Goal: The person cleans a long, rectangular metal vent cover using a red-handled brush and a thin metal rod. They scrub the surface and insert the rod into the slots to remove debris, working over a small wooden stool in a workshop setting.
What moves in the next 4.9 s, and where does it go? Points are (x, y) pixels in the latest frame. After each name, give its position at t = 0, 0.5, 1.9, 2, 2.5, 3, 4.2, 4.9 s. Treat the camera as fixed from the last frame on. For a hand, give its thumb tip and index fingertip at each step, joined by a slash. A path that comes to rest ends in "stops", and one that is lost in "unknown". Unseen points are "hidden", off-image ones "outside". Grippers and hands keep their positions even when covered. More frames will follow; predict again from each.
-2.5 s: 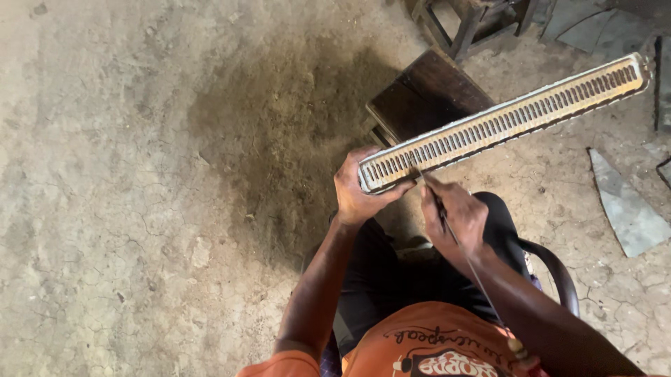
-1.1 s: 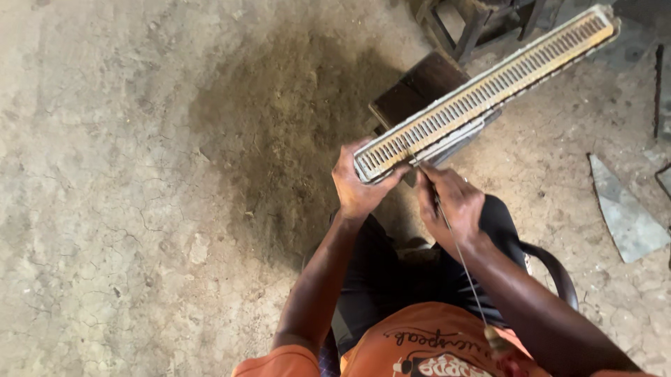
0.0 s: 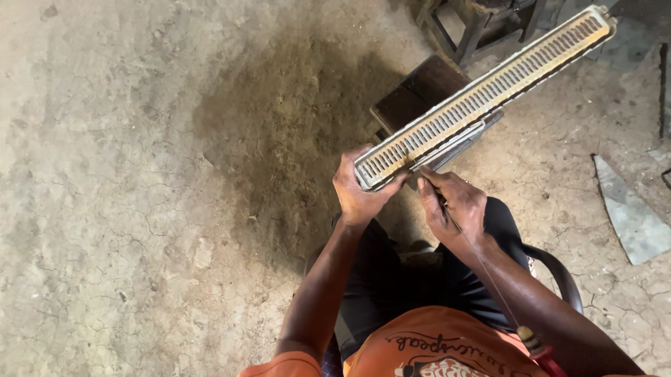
long slotted metal vent cover: (484, 99) (486, 102) (497, 114) (497, 115) (494, 111) (493, 114) (495, 115) (499, 111)
thin metal rod with red loop handle: (480, 264) (472, 267) (524, 260) (513, 267) (512, 264) (511, 266) (501, 265) (464, 277)
right hand: (422, 181)/(424, 171) (421, 184)/(424, 174) (436, 179)/(432, 192) (437, 179)/(432, 192) (444, 179)/(430, 190) (437, 177)/(427, 192) (425, 176)/(429, 187) (426, 187)/(431, 186)

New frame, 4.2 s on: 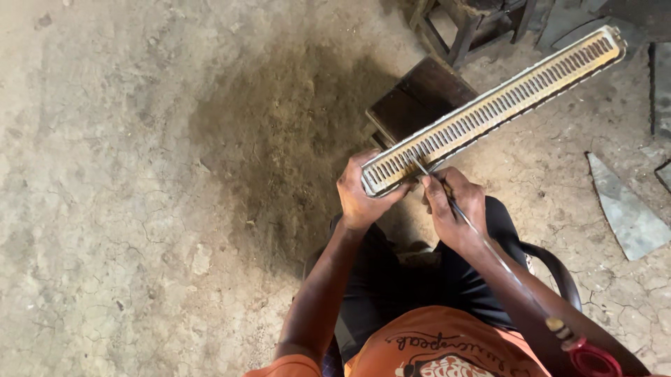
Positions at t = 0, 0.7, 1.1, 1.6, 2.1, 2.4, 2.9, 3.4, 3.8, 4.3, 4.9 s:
thin metal rod with red loop handle: (502, 262) (466, 275) (457, 276) (449, 280) (451, 278) (458, 272) (481, 256) (508, 251) (505, 263) (494, 256) (523, 260)
right hand: (424, 175)/(429, 186) (425, 185)/(431, 185) (424, 184)/(430, 184) (422, 187)/(429, 183) (420, 183)/(427, 182) (420, 180)/(427, 179) (426, 181)/(430, 176) (429, 182)/(432, 178) (427, 189)/(430, 189) (422, 179)/(426, 177) (471, 211)/(468, 216)

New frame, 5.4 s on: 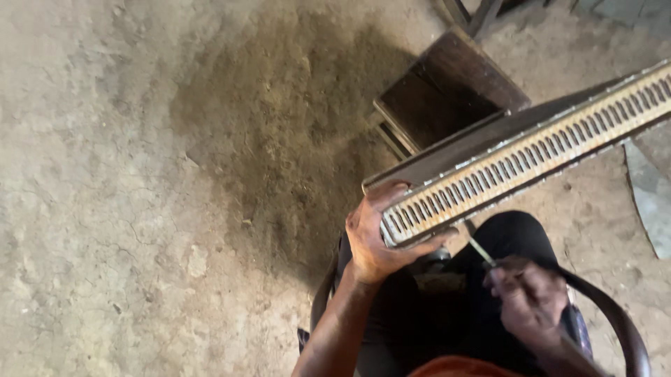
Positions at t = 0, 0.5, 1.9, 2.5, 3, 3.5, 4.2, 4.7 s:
long slotted metal vent cover: (556, 141) (561, 149) (556, 160) (556, 157) (554, 161) (554, 162) (565, 164) (564, 162)
thin metal rod with red loop handle: (547, 320) (601, 332) (586, 306) (592, 312) (609, 280) (591, 286) (611, 290) (602, 280)
right hand: (498, 264)/(492, 268) (507, 235)/(506, 243) (476, 233)/(478, 231) (469, 249)/(467, 238) (502, 234)/(498, 235) (478, 233)/(477, 231) (500, 235)/(502, 234) (482, 253)/(482, 243)

